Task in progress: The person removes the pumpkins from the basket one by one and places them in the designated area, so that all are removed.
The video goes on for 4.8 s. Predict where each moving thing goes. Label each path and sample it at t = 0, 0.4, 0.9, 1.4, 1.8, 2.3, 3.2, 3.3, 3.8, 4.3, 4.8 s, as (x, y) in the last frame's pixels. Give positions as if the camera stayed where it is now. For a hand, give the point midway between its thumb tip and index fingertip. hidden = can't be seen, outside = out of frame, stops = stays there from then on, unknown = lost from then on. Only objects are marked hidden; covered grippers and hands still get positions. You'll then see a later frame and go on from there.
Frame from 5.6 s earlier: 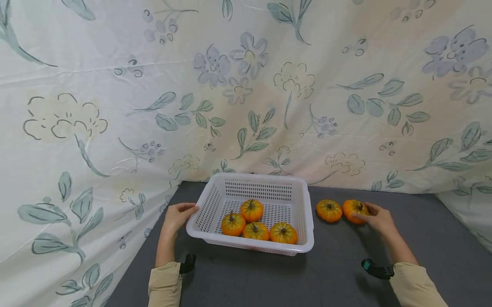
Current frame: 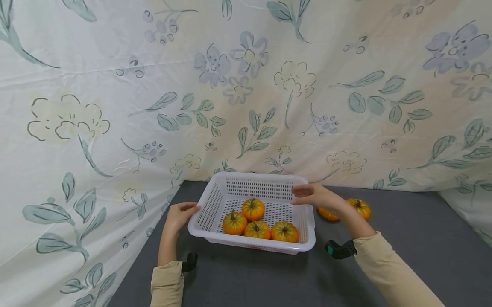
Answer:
right hand: (293, 195) (288, 201) (284, 208) (284, 216) (284, 222) (281, 224) (281, 227) (281, 227) (279, 230) (281, 230) (281, 223)

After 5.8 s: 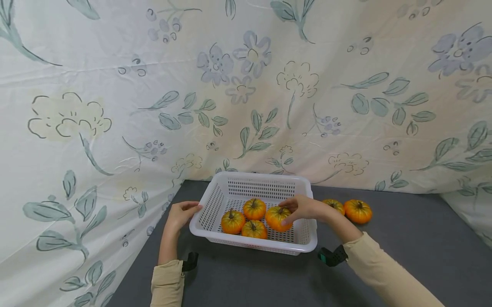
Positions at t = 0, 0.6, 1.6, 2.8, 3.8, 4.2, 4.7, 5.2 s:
small orange pumpkin: (279, 218) (280, 211) (290, 201) (314, 190) (333, 189) (342, 189) (353, 189) (366, 191)
right hand: (281, 214) (282, 208) (295, 198) (321, 189) (340, 188) unknown

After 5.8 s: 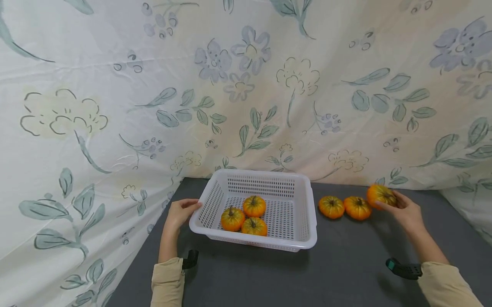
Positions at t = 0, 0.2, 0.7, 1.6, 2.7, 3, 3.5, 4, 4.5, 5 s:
small orange pumpkin: (381, 197) (383, 200) (385, 207) (386, 211) stops
right hand: (391, 195) (394, 197) (397, 204) (397, 208) (397, 207) (397, 203) (390, 195) (378, 186) (359, 178) (340, 173)

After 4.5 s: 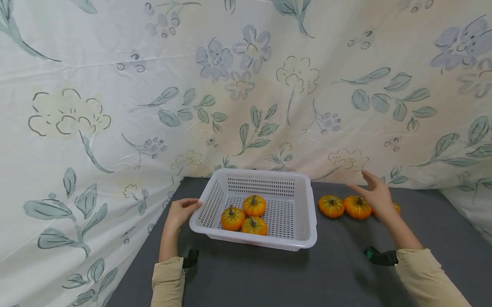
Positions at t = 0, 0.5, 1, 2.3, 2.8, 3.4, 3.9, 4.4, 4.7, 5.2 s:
right hand: (360, 176) (340, 170) (322, 170) (281, 186) (271, 199) (264, 210) (261, 215) (259, 219) (258, 220) (258, 223)

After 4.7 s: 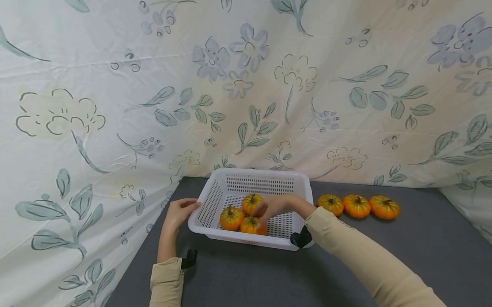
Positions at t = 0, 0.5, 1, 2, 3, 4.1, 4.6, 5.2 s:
small orange pumpkin: (253, 226) (253, 227) (254, 227) (254, 225) (257, 215) (264, 207) (276, 204) (291, 200)
right hand: (255, 222) (255, 225) (256, 226) (257, 223) (261, 212) (271, 204) (283, 200) (301, 197)

